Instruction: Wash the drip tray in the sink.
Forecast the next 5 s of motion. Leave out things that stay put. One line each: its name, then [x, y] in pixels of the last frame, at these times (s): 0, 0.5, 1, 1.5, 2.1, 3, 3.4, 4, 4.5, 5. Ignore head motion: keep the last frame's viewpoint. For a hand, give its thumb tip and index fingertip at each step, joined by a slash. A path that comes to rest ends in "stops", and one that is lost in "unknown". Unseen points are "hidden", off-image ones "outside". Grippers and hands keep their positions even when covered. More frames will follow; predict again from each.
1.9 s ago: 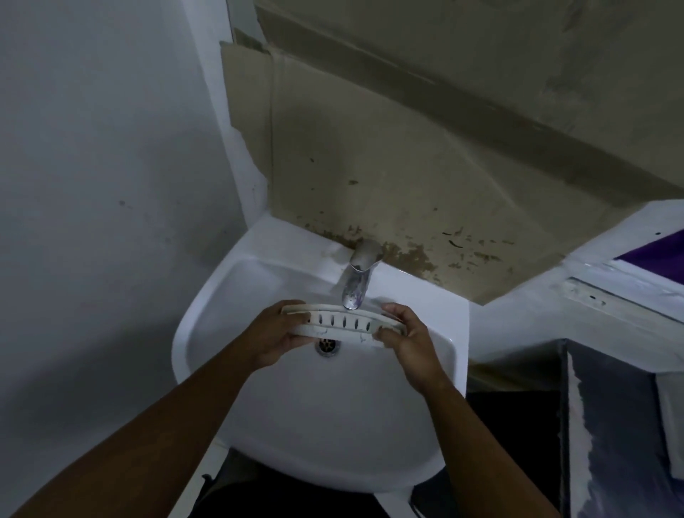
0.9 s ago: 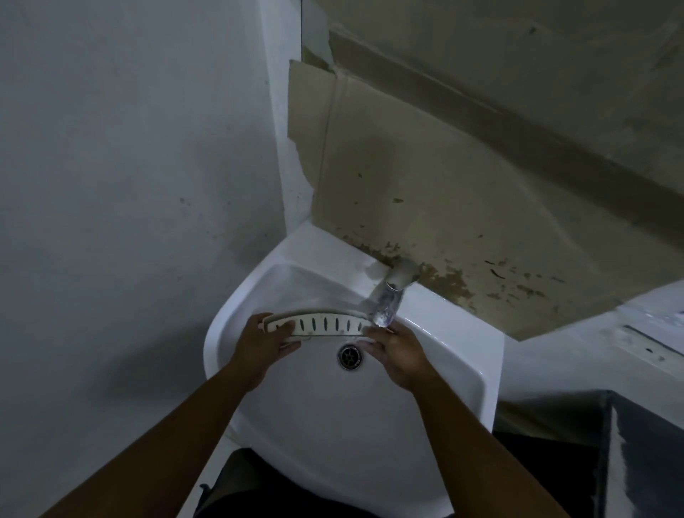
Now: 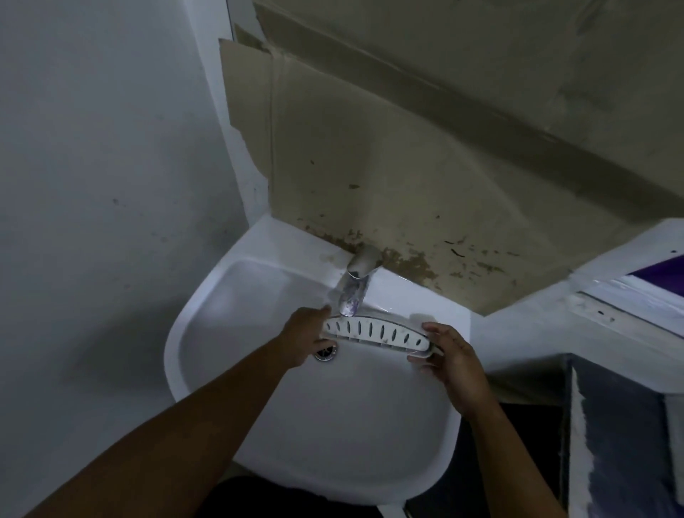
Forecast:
white slotted drip tray: [377, 334] [361, 333] [300, 342] [281, 330] [329, 334] [353, 342] [310, 334] [292, 337] [298, 337] [299, 333]
left hand: [332, 306]/[333, 314] [336, 325]/[334, 333] [286, 333]/[284, 341] [272, 320]/[269, 330] [279, 310]/[280, 323] [327, 318]/[319, 314] [288, 327]/[287, 312] [261, 319]/[264, 316] [258, 329]/[255, 305] [253, 341]/[250, 310]
right hand: [432, 332]/[420, 327] [410, 326]/[405, 313] [327, 331]/[333, 314] [291, 330]/[295, 304] [374, 320]/[360, 336] [406, 343]/[406, 318] [353, 300]/[353, 262] [354, 318]/[358, 288] [356, 353]/[361, 341] [354, 365]/[364, 339]

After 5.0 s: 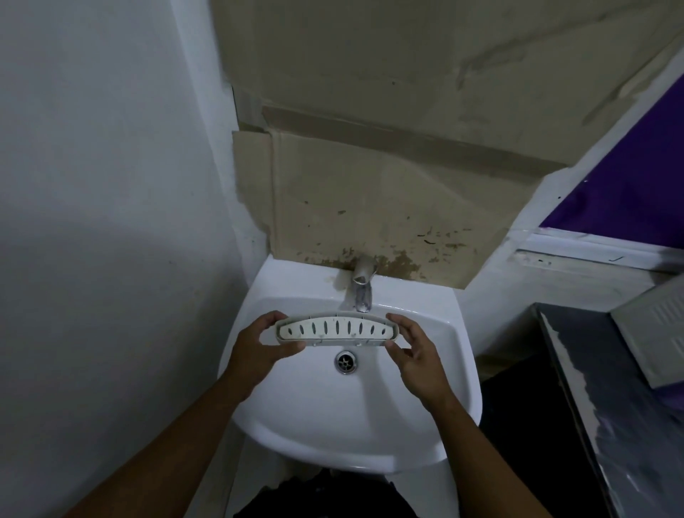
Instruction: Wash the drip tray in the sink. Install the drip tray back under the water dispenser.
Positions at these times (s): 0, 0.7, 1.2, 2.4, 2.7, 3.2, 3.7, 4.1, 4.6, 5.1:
white slotted drip tray: [337, 329] [347, 340] [352, 358] outside outside outside outside outside outside outside
left hand: [302, 346]/[291, 324] [295, 322]/[293, 327] [304, 335]/[295, 349] outside outside outside outside outside outside outside
right hand: [386, 341]/[387, 318] [405, 335]/[389, 351] [405, 354]/[396, 365] outside outside outside outside outside outside outside

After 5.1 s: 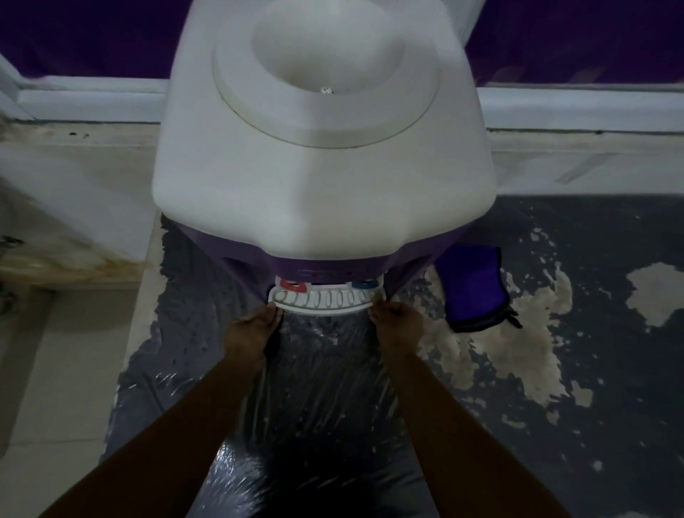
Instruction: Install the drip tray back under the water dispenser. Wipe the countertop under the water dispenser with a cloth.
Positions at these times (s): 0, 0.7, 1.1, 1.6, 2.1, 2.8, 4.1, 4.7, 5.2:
purple cloth with black trim: [472, 287] [468, 285] [457, 316] [335, 355] [448, 358] [203, 414] [252, 461] [247, 479] [426, 412]
left hand: [272, 308]/[280, 307] [302, 351]/[297, 333] [310, 350]/[306, 321] [304, 330]/[308, 304] [296, 347]/[302, 308] [154, 382]/[161, 356] [169, 435]/[185, 408] [233, 416]/[244, 392] [260, 398]/[262, 375]
right hand: [372, 297]/[372, 309] [434, 271]/[451, 239] [428, 303]/[443, 280] [300, 355]/[313, 331] [420, 344]/[437, 318] [170, 465]/[161, 426] [212, 485]/[223, 442] [195, 504]/[215, 459] [403, 395]/[426, 369]

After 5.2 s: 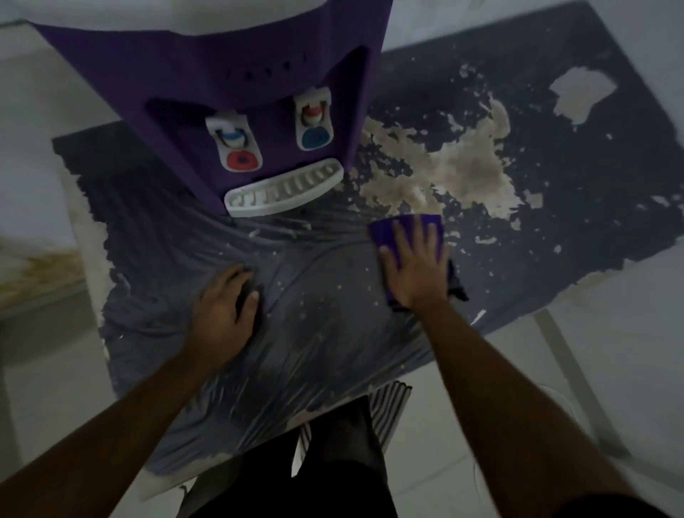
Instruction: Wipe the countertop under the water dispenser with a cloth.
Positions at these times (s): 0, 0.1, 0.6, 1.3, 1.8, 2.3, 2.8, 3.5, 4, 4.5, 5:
purple cloth with black trim: [411, 260] [451, 244] [289, 252] [474, 185] [433, 294] [219, 351] [153, 239] [123, 253] [139, 293] [283, 358] [441, 290]
left hand: [254, 291]/[249, 278] [255, 284]/[249, 271] [249, 235]/[239, 224] [294, 228]/[272, 201] [264, 291]/[249, 273] [148, 363]/[138, 344] [105, 398]/[89, 370] [101, 385]/[93, 361] [80, 409]/[61, 389] [212, 359]/[211, 334] [291, 295]/[288, 270]
right hand: [387, 248]/[401, 222] [425, 229]/[444, 209] [256, 274]/[249, 248] [447, 175]/[462, 156] [400, 282]/[424, 266] [207, 396]/[185, 362] [123, 255]/[123, 223] [107, 274]/[91, 247] [103, 311]/[105, 275] [263, 388]/[257, 352] [413, 282]/[426, 260]

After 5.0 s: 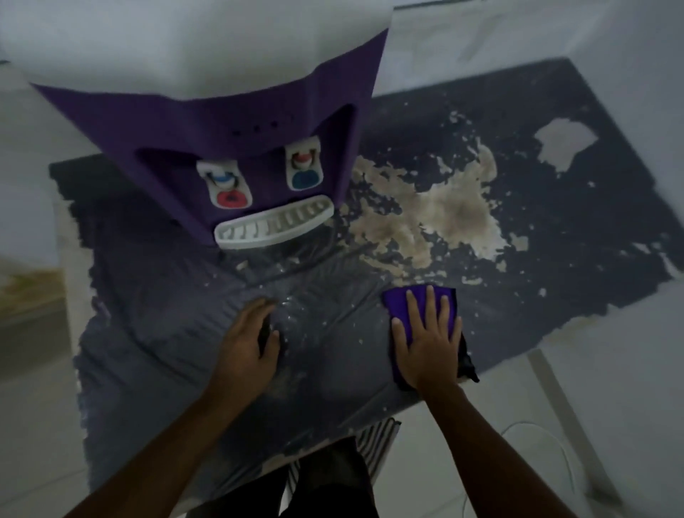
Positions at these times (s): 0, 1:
purple cloth with black trim: [426, 329] [388, 181]
left hand: [274, 330]/[273, 305] [276, 272]/[260, 253]
right hand: [398, 320]/[413, 298] [363, 177]/[371, 153]

